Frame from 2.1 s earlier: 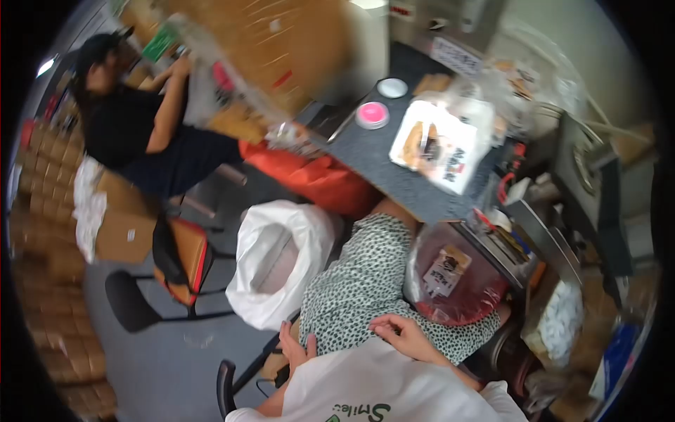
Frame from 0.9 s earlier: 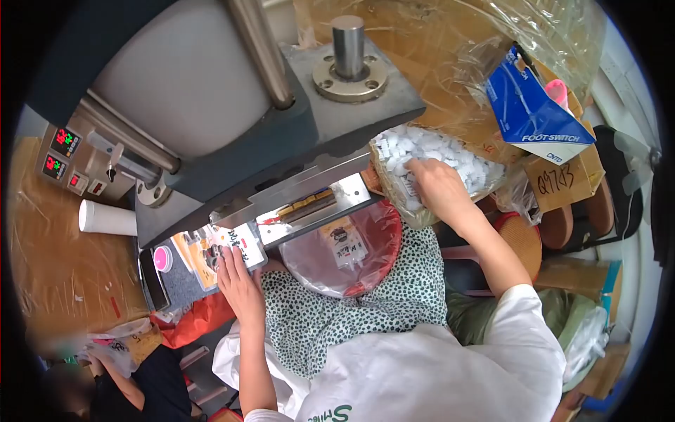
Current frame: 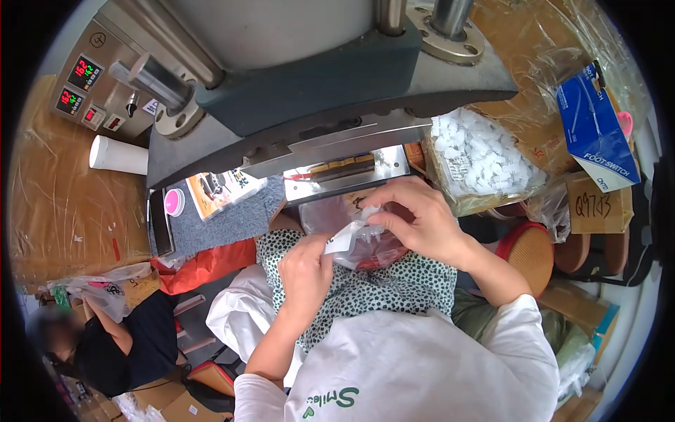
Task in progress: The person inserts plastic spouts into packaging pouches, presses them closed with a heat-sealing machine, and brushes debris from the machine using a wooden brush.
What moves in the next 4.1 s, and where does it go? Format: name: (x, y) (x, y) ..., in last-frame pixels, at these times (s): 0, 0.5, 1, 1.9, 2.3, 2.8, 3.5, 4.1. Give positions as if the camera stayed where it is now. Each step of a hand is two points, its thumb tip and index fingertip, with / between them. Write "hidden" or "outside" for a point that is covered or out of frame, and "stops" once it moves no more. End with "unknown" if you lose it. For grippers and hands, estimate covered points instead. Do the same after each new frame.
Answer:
printed plastic pouch: (340, 238) (354, 233) (350, 215) hidden hidden hidden hidden hidden
printed plastic pouch: (224, 190) (224, 190) (216, 188) (344, 228) (353, 216) (351, 213) hidden hidden
printed plastic pouch: hidden hidden hidden (221, 188) (221, 188) (255, 214) (347, 234) (351, 213)
white plastic spout: (369, 214) (346, 172) hidden hidden hidden hidden hidden hidden
left hand: (325, 251)/(330, 236) (345, 213)/(353, 218) (270, 181)/(247, 172) (332, 241)/(332, 238) (330, 195)/(332, 201) (264, 234)/(256, 217) (341, 229)/(341, 236) (285, 209)/(250, 183)
right hand: (372, 222)/(371, 207) (398, 193)/(398, 168) (451, 165)/(444, 147) (361, 211)/(358, 190) (454, 174)/(456, 164) (449, 162)/(449, 148) (376, 199)/(376, 176) (449, 167)/(445, 153)

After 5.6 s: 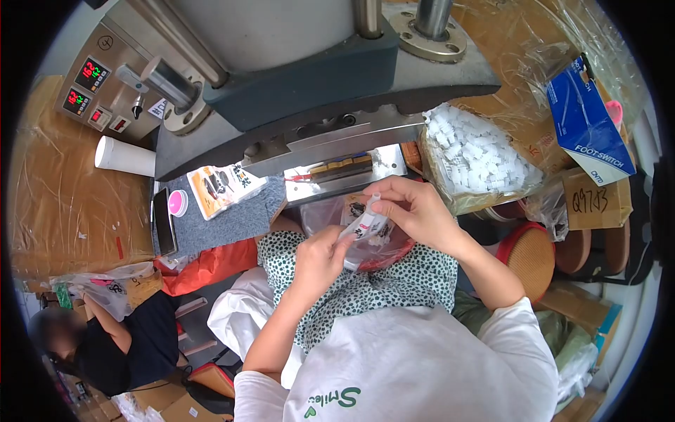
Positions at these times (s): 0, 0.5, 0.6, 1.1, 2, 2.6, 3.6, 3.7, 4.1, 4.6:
printed plastic pouch: (361, 227) (351, 223) (349, 215) (333, 218) hidden hidden hidden hidden hidden hidden
white plastic spout: (373, 202) (345, 166) hidden hidden hidden hidden hidden hidden hidden hidden
left hand: (349, 237)/(345, 234) (340, 203)/(347, 204) (336, 193)/(345, 194) (333, 190)/(346, 193) (295, 261)/(289, 257) (296, 260)/(290, 257) stops
right hand: (374, 206)/(367, 193) (385, 204)/(381, 184) (389, 214)/(385, 197) (393, 235)/(389, 228) (373, 253)/(373, 245) (379, 252)/(381, 246) (363, 249)/(366, 237) (369, 254)/(374, 242) (432, 281)/(424, 265) unknown

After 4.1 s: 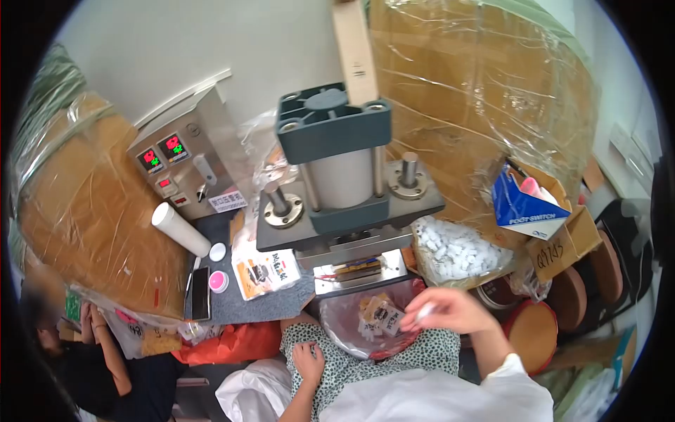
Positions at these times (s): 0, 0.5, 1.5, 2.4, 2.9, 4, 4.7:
printed plastic pouch: (267, 273) (267, 273) (267, 273) (267, 273) (267, 273) (274, 281) (286, 299)
white plastic spout: (425, 311) hidden hidden hidden hidden (405, 302) (393, 287)
left hand: (317, 347)/(314, 345) (317, 347)/(313, 345) (314, 348)/(311, 345) (314, 348)/(312, 346) (315, 346)/(313, 344) (302, 296)/(282, 277) (295, 316)/(290, 295)

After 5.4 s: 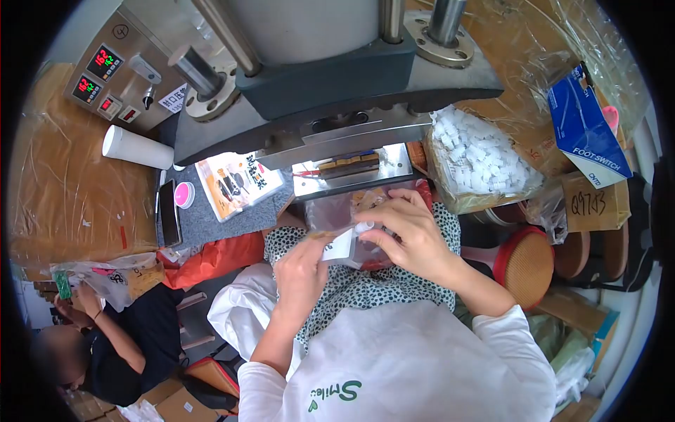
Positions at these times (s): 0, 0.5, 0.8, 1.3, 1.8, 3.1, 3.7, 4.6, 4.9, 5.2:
printed plastic pouch: (335, 244) (359, 212) (357, 205) (357, 205) hidden hidden hidden hidden hidden hidden
printed plastic pouch: (241, 183) (241, 183) (241, 183) (268, 216) (349, 227) (355, 201) hidden hidden hidden hidden
printed plastic pouch: hidden hidden hidden (253, 187) (253, 187) (278, 219) (347, 232) (353, 211) (353, 211) hidden
printed plastic pouch: hidden hidden hidden hidden hidden (240, 184) (240, 184) (242, 200) (244, 206) (264, 218)
white plastic spout: hidden hidden hidden (455, 165) (368, 207) (349, 164) hidden hidden hidden hidden
left hand: (322, 258)/(329, 240) (348, 187)/(355, 187) (301, 182)/(295, 180) (272, 234)/(271, 225) (332, 244)/(333, 238) (274, 238)/(275, 223) (338, 246)/(340, 237) (282, 217)/(268, 195) (272, 219)/(267, 202) (288, 232)/(285, 215)
right hand: (365, 238)/(363, 218) (415, 209)/(413, 189) (457, 173)/(458, 162) (448, 170)/(449, 158) (374, 212)/(365, 194) (457, 151)/(451, 139) (368, 217)/(364, 201) (465, 166)/(460, 148) (469, 170)/(465, 159) (454, 164)/(449, 152)

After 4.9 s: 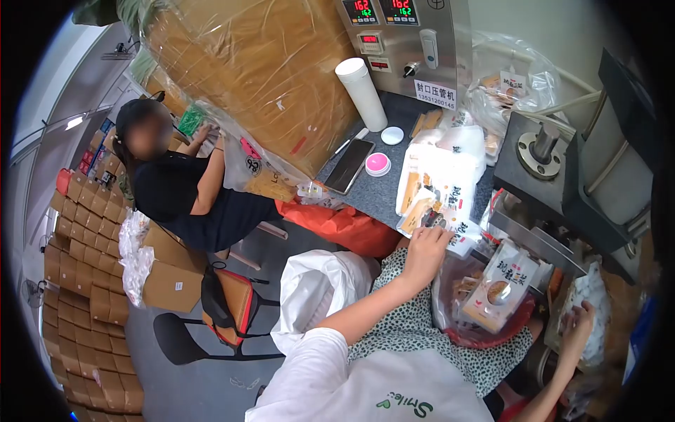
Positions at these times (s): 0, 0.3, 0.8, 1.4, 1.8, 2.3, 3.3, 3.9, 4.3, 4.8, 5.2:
printed plastic pouch: (440, 222) (455, 245) (506, 301) (505, 294) (513, 287) (526, 284) hidden hidden hidden hidden hidden
printed plastic pouch: hidden hidden hidden hidden hidden hidden hidden hidden (501, 95) (471, 80) (484, 303)
left hand: (441, 246)/(451, 232) (453, 266)/(463, 254) (479, 297)/(491, 292) (512, 268)/(508, 274) (469, 278)/(465, 255) (504, 286)/(504, 287) (327, 204)/(333, 211) (486, 124)/(488, 116) (503, 106)/(504, 99) (450, 116)/(449, 108) (474, 332)/(482, 326)
right hand: (572, 320)/(576, 310) (577, 307)/(579, 297) (525, 304)/(530, 292) (572, 312)/(578, 304) (570, 312)/(574, 304) (568, 310)/(574, 302) (571, 306)/(574, 300) (568, 309)/(573, 300) (567, 304)/(571, 302) (569, 307)/(576, 293) (571, 305)/(575, 296)

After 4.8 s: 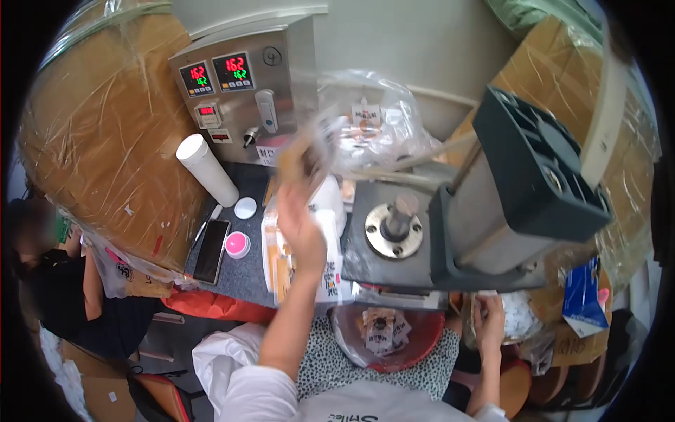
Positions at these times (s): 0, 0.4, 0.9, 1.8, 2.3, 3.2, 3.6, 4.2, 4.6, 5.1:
printed plastic pouch: (314, 274) (314, 274) (316, 303) (398, 324) (392, 322) hidden hidden hidden hidden hidden
printed plastic pouch: (311, 153) (390, 344) (414, 332) hidden hidden hidden hidden hidden hidden hidden
printed plastic pouch: hidden hidden (317, 271) (317, 271) (324, 288) (413, 340) (410, 330) (410, 324) hidden hidden
printed plastic pouch: hidden hidden hidden hidden hidden (336, 283) (336, 283) (340, 310) (399, 339) (419, 348)
white plastic spout: hidden hidden hidden hidden hidden hidden hidden hidden (440, 326) (411, 296)
left hand: (294, 195)/(293, 182) (394, 366)/(399, 359) (323, 324)/(327, 310) (399, 307)/(402, 310) (334, 312)/(332, 287) (388, 347)/(389, 341) (402, 308)/(405, 311) (318, 320)/(323, 308) (352, 343)/(368, 329) (399, 327)/(397, 328)
right hand: (480, 309)/(482, 296) (481, 308)/(481, 300) (476, 326)/(477, 314) (462, 329)/(465, 316) (483, 319)/(487, 314) (430, 337)/(430, 322) (479, 318)/(483, 306) (487, 318)/(490, 308) (436, 335)/(437, 316) (440, 325)/(444, 307)

